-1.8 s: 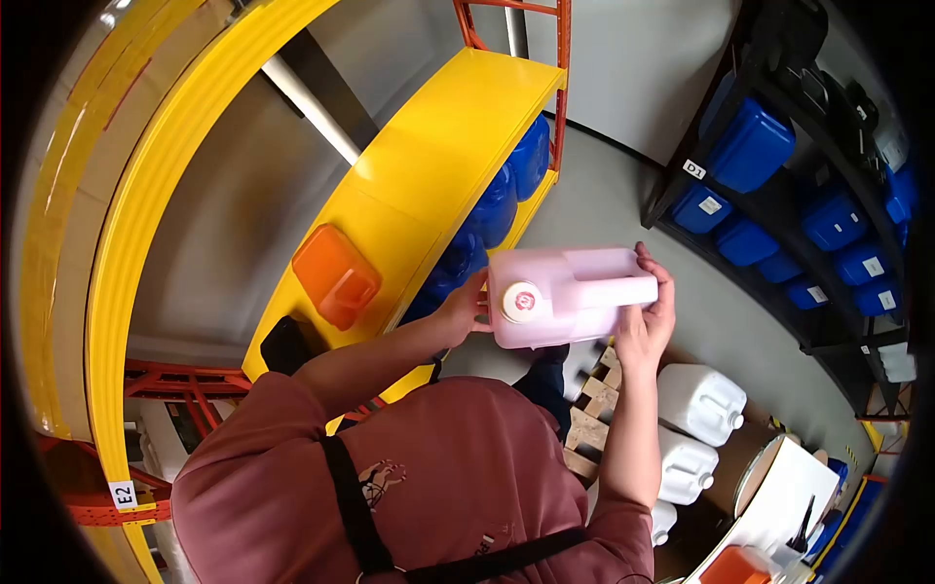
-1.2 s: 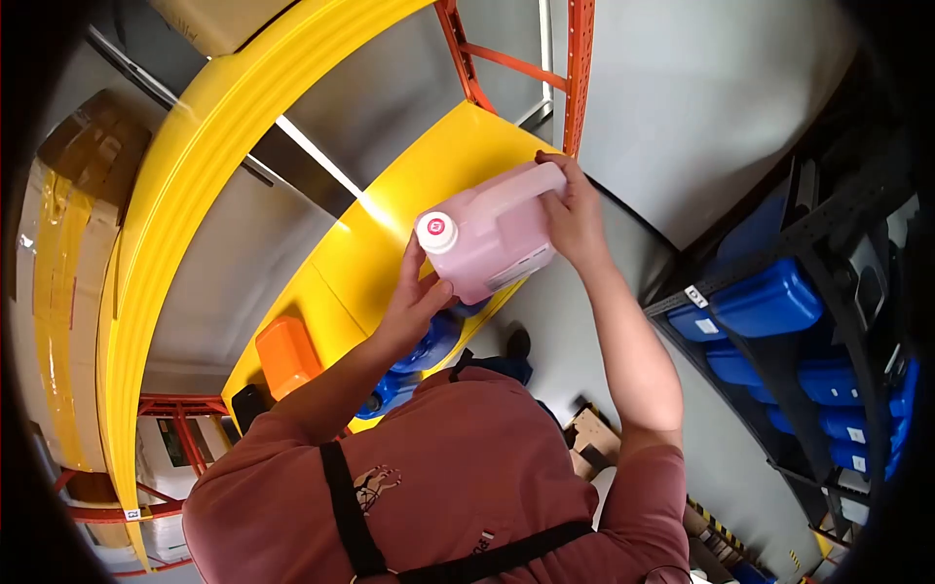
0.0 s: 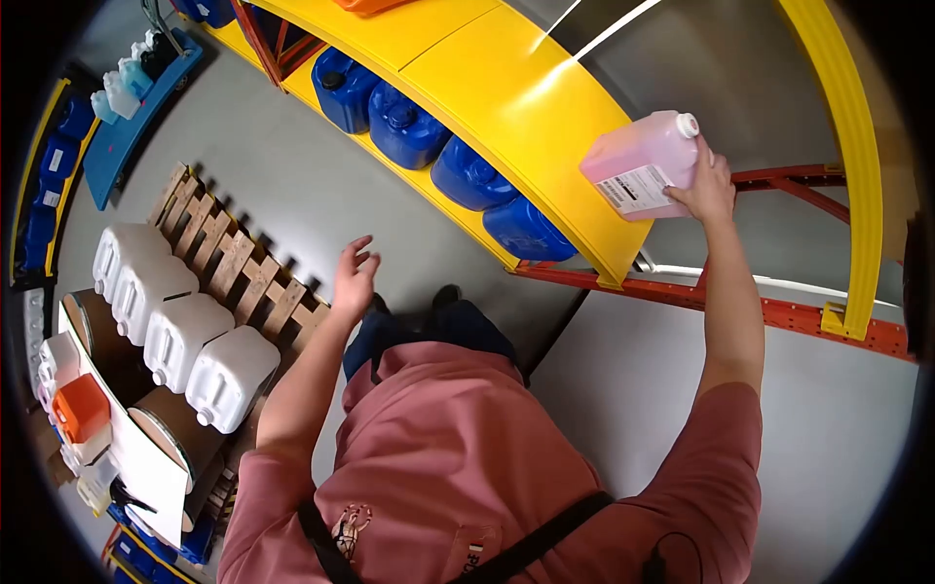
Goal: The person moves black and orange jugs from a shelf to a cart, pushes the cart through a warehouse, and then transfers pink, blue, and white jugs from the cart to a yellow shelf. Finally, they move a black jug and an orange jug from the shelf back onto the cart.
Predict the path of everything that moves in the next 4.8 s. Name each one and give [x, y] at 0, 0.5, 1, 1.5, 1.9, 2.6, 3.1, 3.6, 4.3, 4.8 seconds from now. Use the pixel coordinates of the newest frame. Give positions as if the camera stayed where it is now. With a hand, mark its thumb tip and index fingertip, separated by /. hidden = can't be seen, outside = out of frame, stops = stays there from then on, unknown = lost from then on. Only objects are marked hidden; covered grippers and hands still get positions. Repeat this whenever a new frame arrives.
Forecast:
pink jug: [640, 166] [679, 155] [678, 154] [678, 148] stops
left hand: [374, 256]/[368, 238] [350, 291]/[343, 285] [326, 286]/[320, 283] [291, 353]/[289, 355] [269, 343]/[270, 345] [236, 285]/[242, 291] [127, 195]/[131, 200] [116, 166]/[120, 174] [58, 176]/[62, 180] [70, 183]/[74, 191]
right hand: [674, 194]/[699, 134] [700, 161]/[714, 117] [703, 158]/[716, 114] [654, 128]/[674, 84] [486, 164]/[481, 121] [270, 64]/[257, 44] [178, 39]/[182, 22] [136, 28]/[138, 22] [97, 76]/[104, 73] [95, 100]/[102, 96]

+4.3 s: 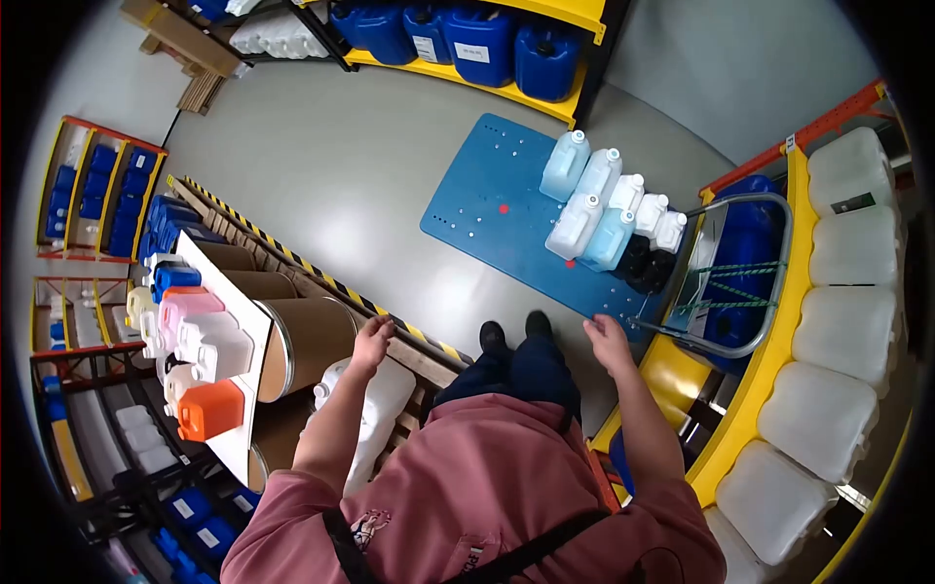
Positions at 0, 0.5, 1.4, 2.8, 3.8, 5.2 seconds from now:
light blue jug with large label: [564, 165] [564, 165] [546, 120] [517, 572] outside outside
left hand: [391, 326]/[393, 322] [400, 322]/[396, 326] [455, 146]/[458, 168] [582, 515]/[561, 508] outside outside
right hand: [585, 322]/[593, 317] [568, 179]/[576, 185] [582, 138]/[591, 131] outside outside outside

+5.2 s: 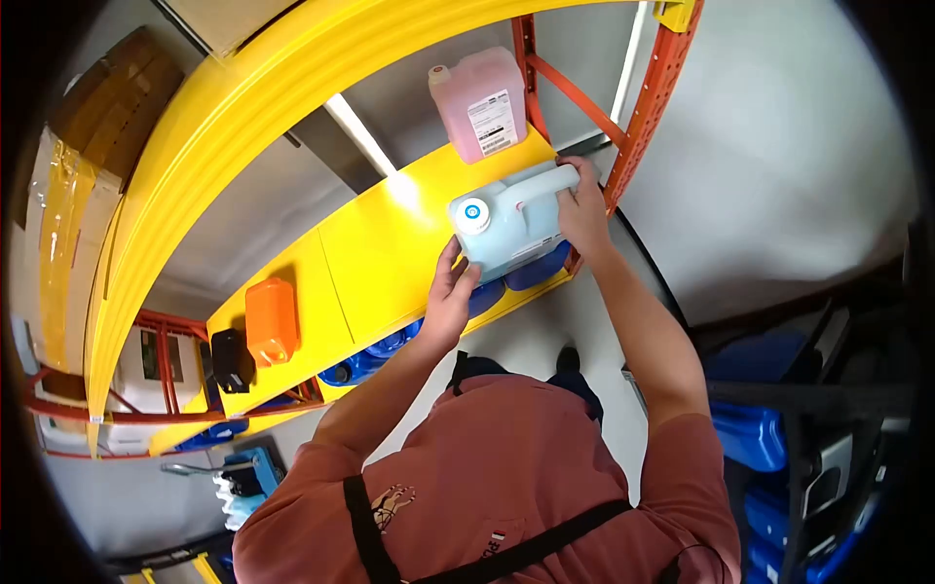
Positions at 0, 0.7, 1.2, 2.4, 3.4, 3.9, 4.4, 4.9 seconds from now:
light blue jug with large label: [514, 222] [510, 151] [507, 150] [503, 142] stops
left hand: [475, 268]/[458, 238] [494, 146]/[471, 150] [489, 133]/[466, 132] [406, 465]/[409, 464] [379, 530]/[386, 528] [311, 565]/[318, 564] [297, 579]/[304, 578] outside
right hand: [559, 183]/[562, 161] [539, 102]/[535, 85] [531, 95]/[529, 71] [399, 342]/[375, 322] [225, 452]/[224, 451] [216, 498]/[216, 496] [215, 519]/[217, 518] [246, 531]/[247, 525]

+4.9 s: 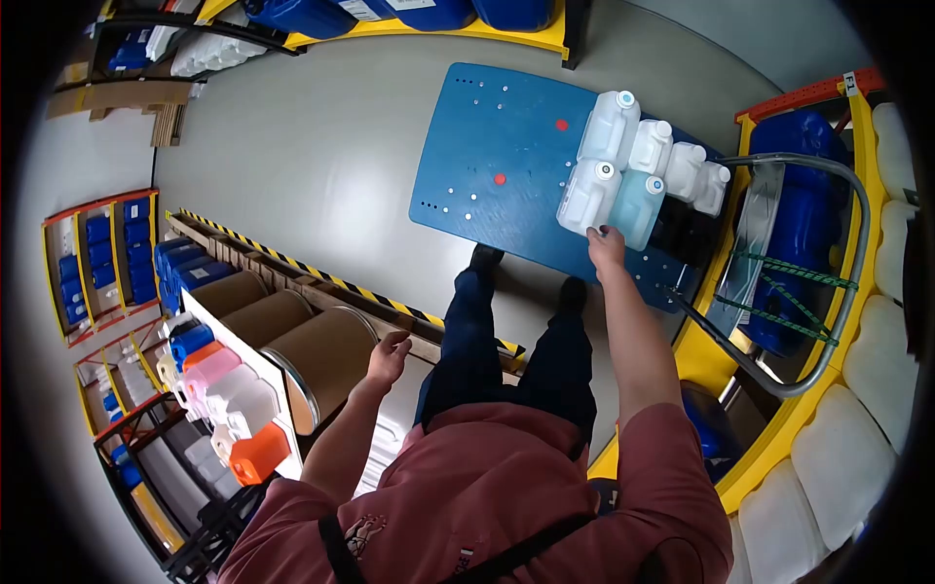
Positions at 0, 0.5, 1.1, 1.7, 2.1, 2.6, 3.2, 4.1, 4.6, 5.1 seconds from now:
white jug with black-marked cap: [587, 197] [583, 208] [578, 458] outside outside outside outside outside stops
left hand: [405, 342]/[404, 335] [360, 264]/[363, 264] [544, 282]/[540, 280] [589, 576]/[599, 564] outside outside outside outside outside outside
right hand: [588, 229]/[599, 232] [581, 219]/[597, 222] [566, 528]/[599, 525] outside outside outside outside outside stops

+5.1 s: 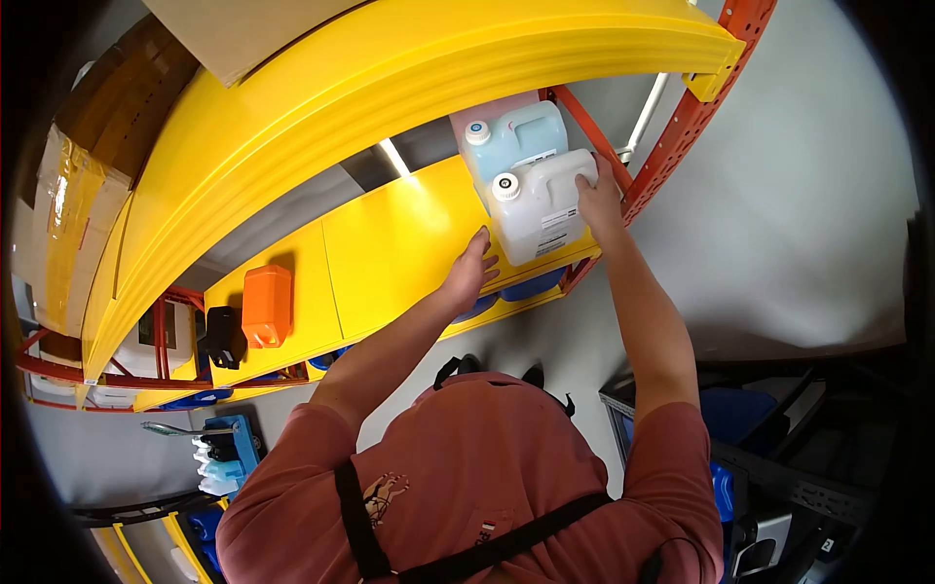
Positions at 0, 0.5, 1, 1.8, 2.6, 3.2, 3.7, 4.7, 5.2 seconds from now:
light blue jug with small label: [223, 471] [223, 471] [223, 471] [223, 471] [223, 471] [223, 471] [223, 471] [207, 506] [203, 508]
left hand: [481, 232]/[482, 234] [376, 348]/[384, 347] [389, 494]/[398, 495] [320, 540]/[322, 541] [294, 532]/[299, 531] [249, 545]/[257, 545] [244, 547]/[251, 547] [198, 524]/[207, 522] [181, 523]/[189, 518]
right hand: [580, 176]/[594, 153] [519, 231]/[509, 196] [391, 387]/[367, 380] [241, 461]/[231, 461] [187, 484]/[184, 482] [191, 487]/[190, 481] [212, 478]/[212, 469] [168, 502]/[167, 499] [163, 514]/[154, 507]

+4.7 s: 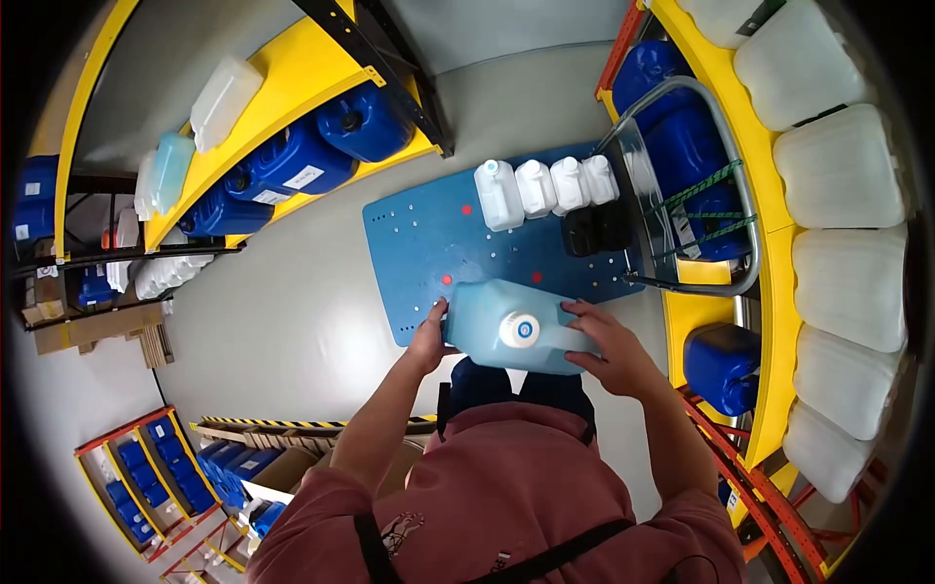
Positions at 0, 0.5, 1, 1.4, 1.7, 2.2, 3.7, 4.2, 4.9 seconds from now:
light blue jug with small label: [516, 326] [529, 379] [612, 477] [642, 536] [666, 544] outside outside outside outside
left hand: [441, 300]/[456, 307] [456, 327]/[483, 338] [601, 535]/[635, 529] [677, 549]/[667, 545] [715, 531]/[693, 531] outside outside outside outside/[751, 582]
right hand: [572, 359]/[573, 334] [572, 482]/[609, 472] outside outside outside outside outside outside outside

